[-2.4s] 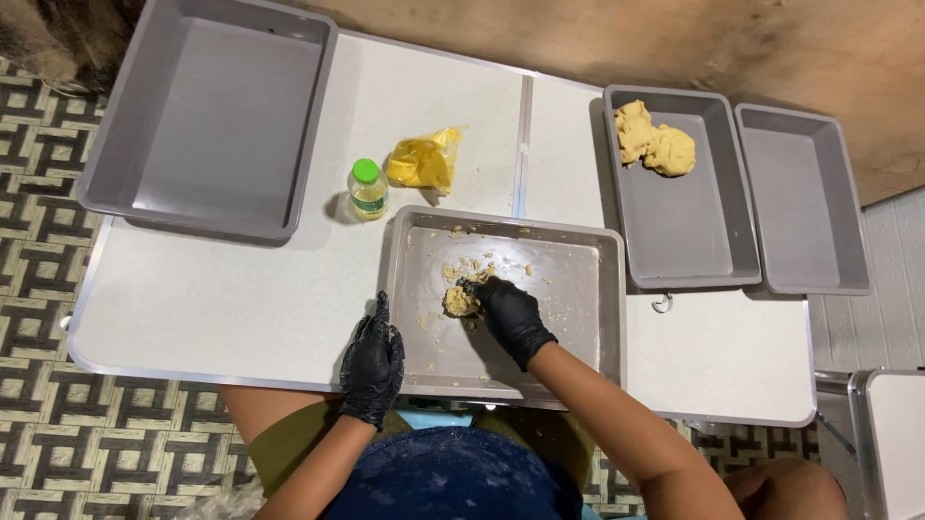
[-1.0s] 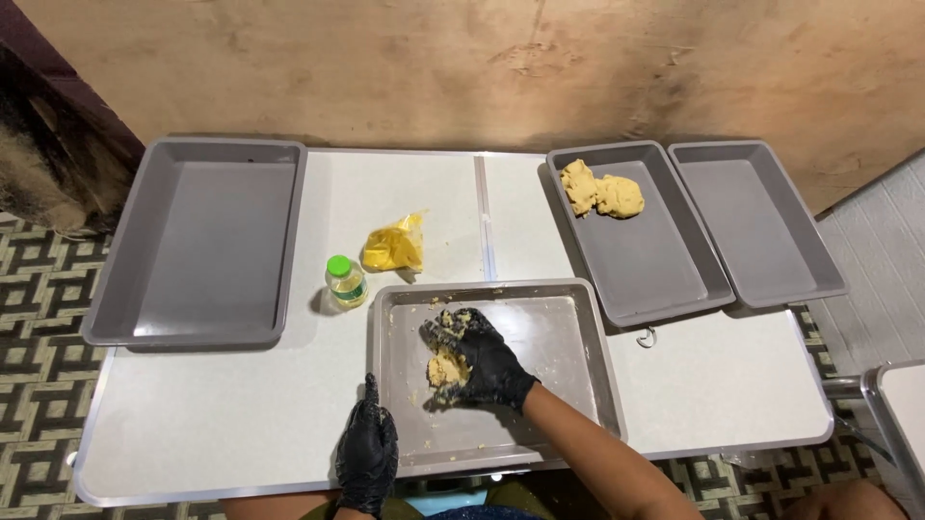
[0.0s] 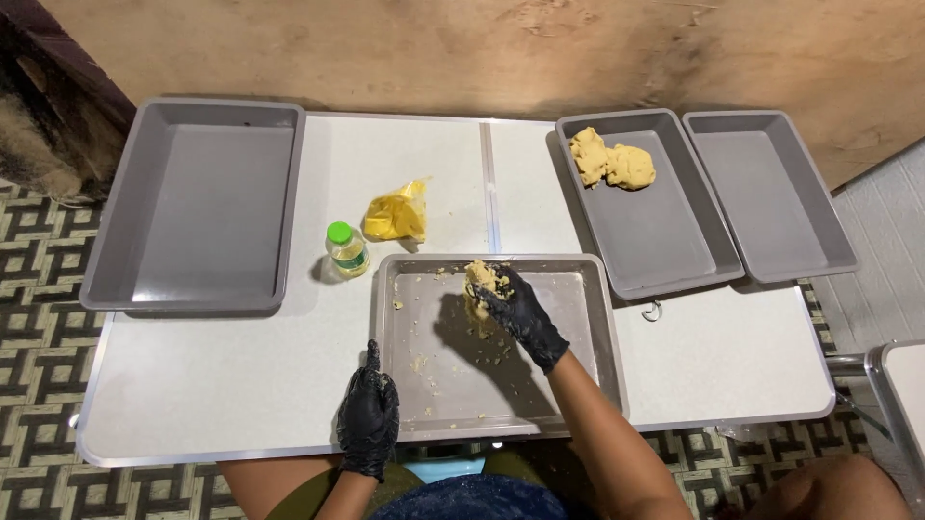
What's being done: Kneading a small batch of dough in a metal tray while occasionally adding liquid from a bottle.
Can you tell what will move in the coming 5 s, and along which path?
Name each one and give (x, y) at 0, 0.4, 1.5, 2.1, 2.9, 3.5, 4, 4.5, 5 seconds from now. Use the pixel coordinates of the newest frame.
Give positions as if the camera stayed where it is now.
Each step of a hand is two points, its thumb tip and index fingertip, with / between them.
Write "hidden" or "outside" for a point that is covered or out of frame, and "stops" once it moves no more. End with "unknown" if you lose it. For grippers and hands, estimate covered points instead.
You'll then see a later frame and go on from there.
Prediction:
small lump of yellow dough: (484, 286) (478, 322) (424, 324) (500, 295) (478, 329) (422, 326) (469, 318) (458, 340) (458, 340)
left hand: (385, 379)/(370, 345) (385, 379)/(371, 345) (384, 376)/(368, 341) (383, 385)/(368, 348) (381, 384)/(367, 348) (376, 382)/(359, 346) (375, 392)/(362, 356) (382, 398)/(367, 356) (386, 406)/(368, 359)
right hand: (478, 291)/(475, 268) (491, 358)/(467, 340) (403, 330)/(420, 324) (483, 306)/(494, 274) (508, 308)/(508, 290) (412, 331)/(421, 324) (459, 342)/(462, 302) (504, 284)/(511, 298) (444, 295)/(442, 296)

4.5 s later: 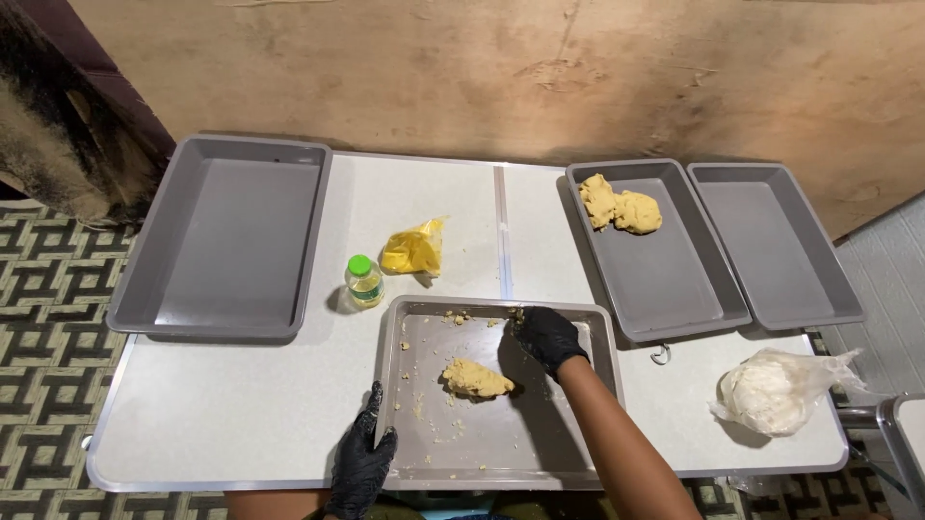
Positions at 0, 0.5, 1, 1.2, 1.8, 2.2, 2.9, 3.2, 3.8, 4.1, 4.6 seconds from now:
gray tray with dough crumbs: (500, 391) (502, 389) (499, 387) (501, 385) (504, 386) (507, 384) (502, 378) (507, 376) (506, 375) (505, 373) (500, 370)
left hand: (391, 429)/(378, 385) (394, 437)/(379, 388) (393, 433)/(378, 388) (394, 434)/(380, 387) (396, 426)/(380, 388) (396, 439)/(381, 386) (395, 425)/(382, 384) (397, 425)/(388, 388) (406, 411)/(391, 392) (401, 420)/(389, 386) (398, 414)/(389, 380)
right hand: (514, 319)/(520, 333) (456, 327)/(453, 328) (434, 332)/(419, 314) (413, 345)/(409, 331) (456, 341)/(452, 343) (468, 325)/(465, 327) (411, 357)/(407, 358) (420, 418)/(413, 423) (494, 440)/(493, 403) (496, 423)/(501, 412) (568, 347)/(560, 330)

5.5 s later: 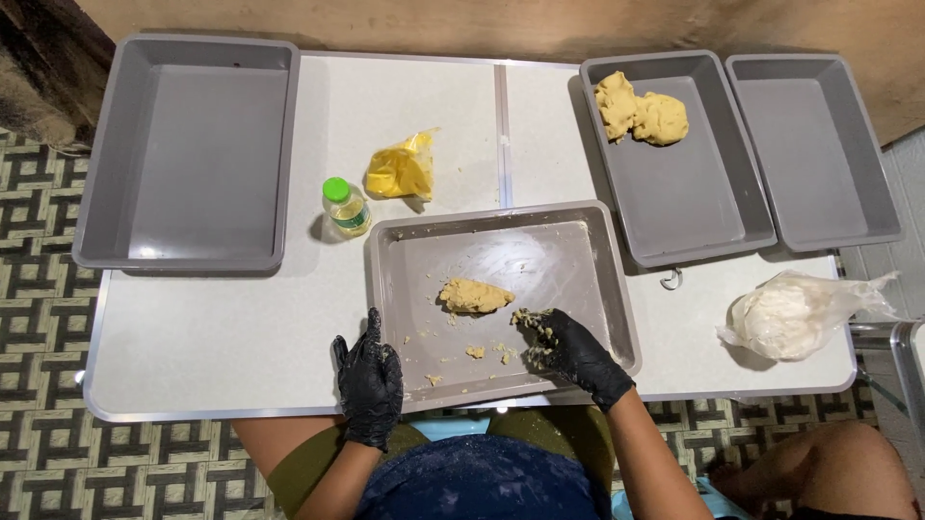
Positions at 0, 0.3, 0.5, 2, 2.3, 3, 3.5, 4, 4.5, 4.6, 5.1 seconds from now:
right hand: (533, 334)/(517, 318) (468, 325)/(454, 324) (408, 348)/(418, 322) (425, 345)/(404, 326) (423, 374)/(406, 352) (428, 324)/(417, 311) (414, 382)/(423, 369) (435, 376)/(436, 360) (495, 350)/(490, 334) (493, 328)/(488, 325) (416, 366)/(422, 331)

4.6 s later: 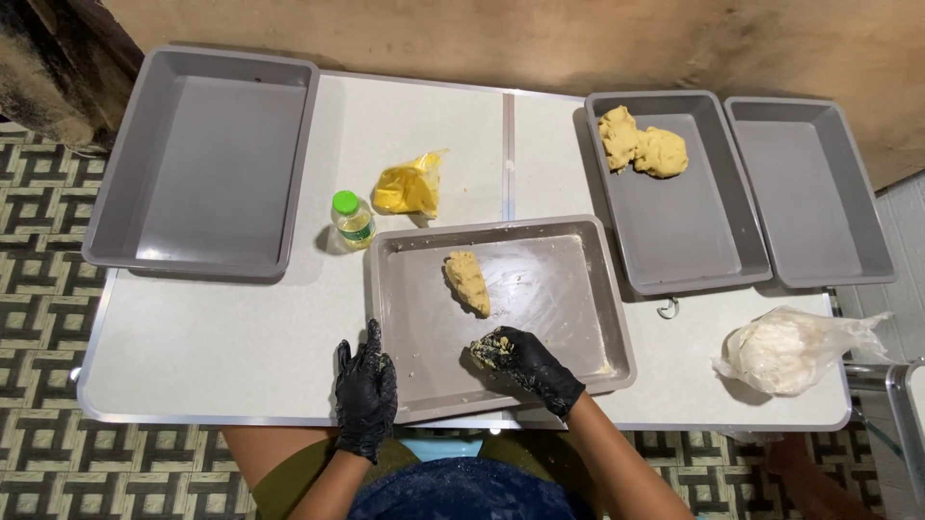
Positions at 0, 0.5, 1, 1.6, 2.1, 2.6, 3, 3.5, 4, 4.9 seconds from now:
small lump of yellow dough: (467, 282) (467, 282) (467, 282) (461, 283) (460, 297) (455, 321) (440, 317) (484, 335) (467, 337) (474, 300)
gray tray with dough crumbs: (497, 318) (496, 319) (499, 319) (496, 322) (493, 327) (491, 336) (501, 338) (504, 342) (497, 347) (495, 326)
left hand: (382, 359)/(373, 324) (381, 361)/(372, 326) (384, 358)/(375, 323) (389, 365)/(371, 325) (385, 369)/(371, 330) (383, 380)/(365, 337) (383, 379)/(370, 336) (385, 383)/(369, 340) (385, 384)/(372, 338) (397, 308)/(380, 261)
right hand: (487, 349)/(481, 345) (408, 383)/(415, 348) (449, 342)/(450, 335) (489, 280)/(465, 267) (470, 331)/(464, 301) (475, 308)/(475, 289) (422, 320)/(435, 323) (488, 283)/(488, 263) (470, 328)/(464, 309) (453, 319)/(454, 286)

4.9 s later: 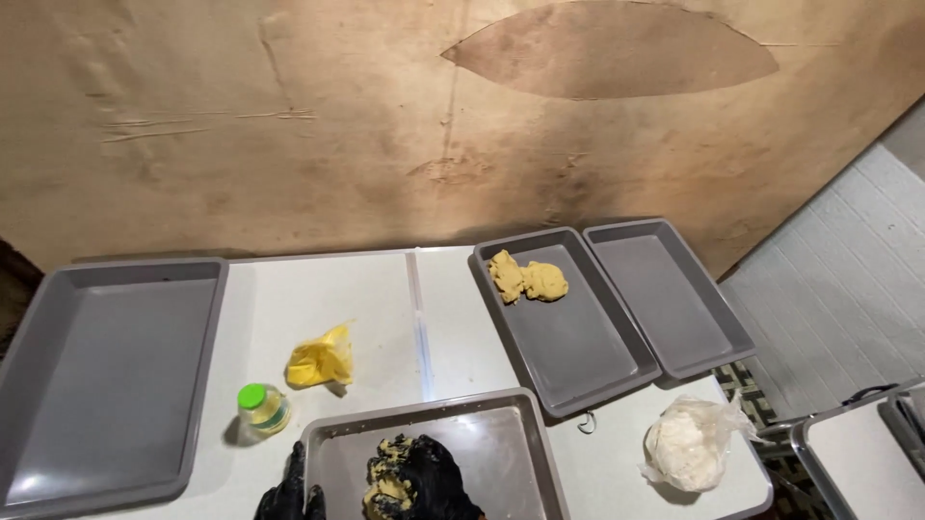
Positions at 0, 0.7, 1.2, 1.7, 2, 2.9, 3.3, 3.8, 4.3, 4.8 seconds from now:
small lump of yellow dough: (390, 480) (368, 488) (413, 478) (408, 470) (384, 490) (429, 472) (422, 485) (428, 477) stops
gray tray with dough crumbs: (431, 484) (427, 494) (435, 509) (434, 511) (437, 497) (431, 501) (430, 511) stops
left hand: (325, 489)/(303, 441) (320, 494)/(297, 444) (318, 496)/(295, 447) (321, 483)/(310, 471) (324, 482)/(313, 469) (321, 486)/(316, 478) (320, 486)/(314, 480) (321, 484)/(312, 476) (321, 481)/(309, 466) (322, 484)/(309, 463)
right hand: (379, 496)/(377, 458) (354, 490)/(367, 486) outside/(395, 480) (419, 471)/(423, 432) (355, 509)/(371, 492) (421, 508)/(424, 486) (446, 500)/(451, 453) (470, 471)/(460, 437) (449, 455)/(462, 418) (473, 457)/(459, 433)

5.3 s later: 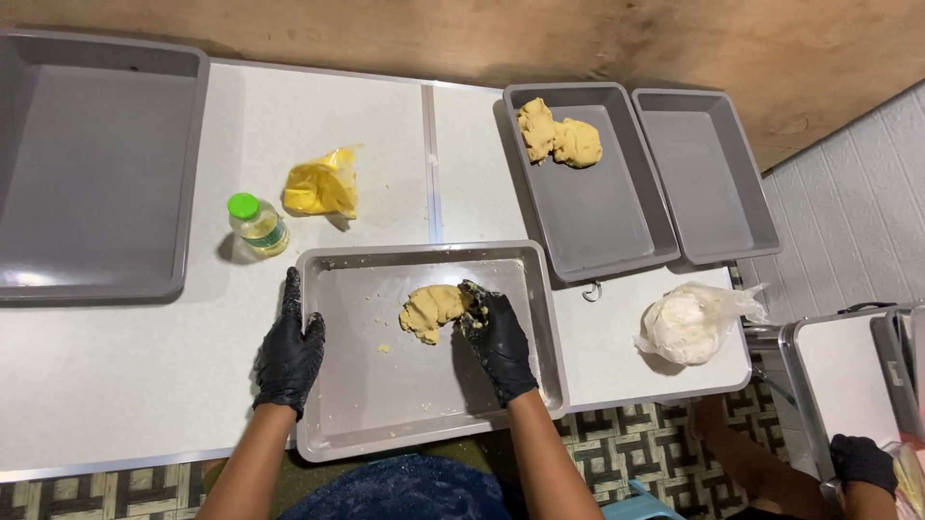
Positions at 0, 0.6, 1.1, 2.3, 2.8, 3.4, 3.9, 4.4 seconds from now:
left hand: (320, 303)/(307, 301) (431, 378)/(463, 343) (406, 362)/(448, 326) (434, 393)/(424, 318) (420, 384)/(449, 342) (400, 368)/(401, 317) (436, 358)/(435, 321) (437, 358)/(437, 338)
right hand: (445, 315)/(470, 285) (441, 323)/(470, 272) (472, 313)/(491, 276) (447, 342)/(415, 315) (518, 312)/(464, 279) (555, 291)/(505, 257) (509, 313)/(460, 290) (464, 335)/(427, 322)

